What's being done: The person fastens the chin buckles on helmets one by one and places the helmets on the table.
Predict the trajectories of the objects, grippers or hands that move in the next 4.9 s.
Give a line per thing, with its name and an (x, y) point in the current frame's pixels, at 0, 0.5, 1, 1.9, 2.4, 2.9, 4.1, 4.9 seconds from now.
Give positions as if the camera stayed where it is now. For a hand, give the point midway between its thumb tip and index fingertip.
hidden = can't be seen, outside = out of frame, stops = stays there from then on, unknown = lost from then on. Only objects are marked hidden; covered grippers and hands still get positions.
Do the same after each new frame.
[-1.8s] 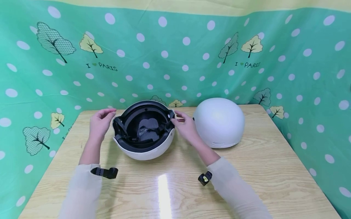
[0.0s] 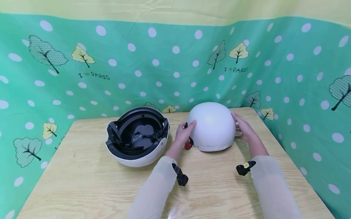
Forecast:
white helmet with red chin buckle: (211, 127) (212, 127) (209, 125) (211, 119) (216, 125) (217, 129) (217, 135) (217, 140)
left hand: (187, 122) (187, 123) (189, 118) (190, 114) (194, 115) (193, 118) (189, 126) (191, 131)
right hand: (233, 115) (233, 117) (231, 116) (235, 116) (241, 115) (249, 118) (244, 125) (242, 128)

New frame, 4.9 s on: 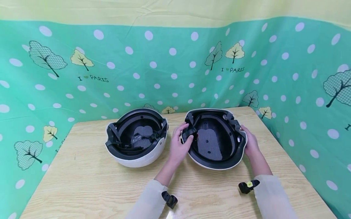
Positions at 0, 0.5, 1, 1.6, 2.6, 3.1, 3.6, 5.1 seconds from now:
left hand: (189, 130) (200, 133) (196, 133) (194, 132) (191, 116) (189, 116) (193, 118) (203, 131)

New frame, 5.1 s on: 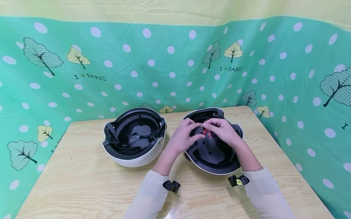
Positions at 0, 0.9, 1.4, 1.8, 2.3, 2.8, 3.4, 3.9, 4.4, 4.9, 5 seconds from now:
left hand: (202, 130) (195, 119) (195, 119) (193, 118) (194, 121) (201, 133) (202, 132) (203, 133) (201, 130) (198, 124) (197, 124)
right hand: (202, 126) (209, 121) (208, 118) (211, 118) (213, 123) (216, 107) (220, 107) (203, 129) (206, 132) (209, 129) (208, 128)

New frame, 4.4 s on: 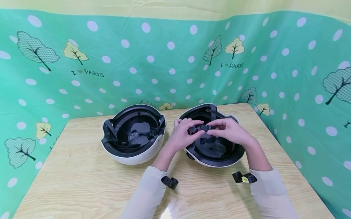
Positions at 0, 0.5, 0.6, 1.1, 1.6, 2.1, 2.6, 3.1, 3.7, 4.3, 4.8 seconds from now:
left hand: (202, 128) (199, 122) (198, 122) (194, 119) (197, 118) (194, 117) (195, 118) (197, 120) (199, 124) stops
right hand: (206, 130) (209, 127) (209, 126) (209, 124) (206, 120) (212, 120) (209, 121) (209, 122) (209, 125) stops

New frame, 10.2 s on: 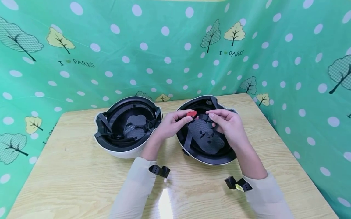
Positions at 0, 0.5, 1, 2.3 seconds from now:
right hand: (208, 114) (203, 117) (201, 118) (205, 119)

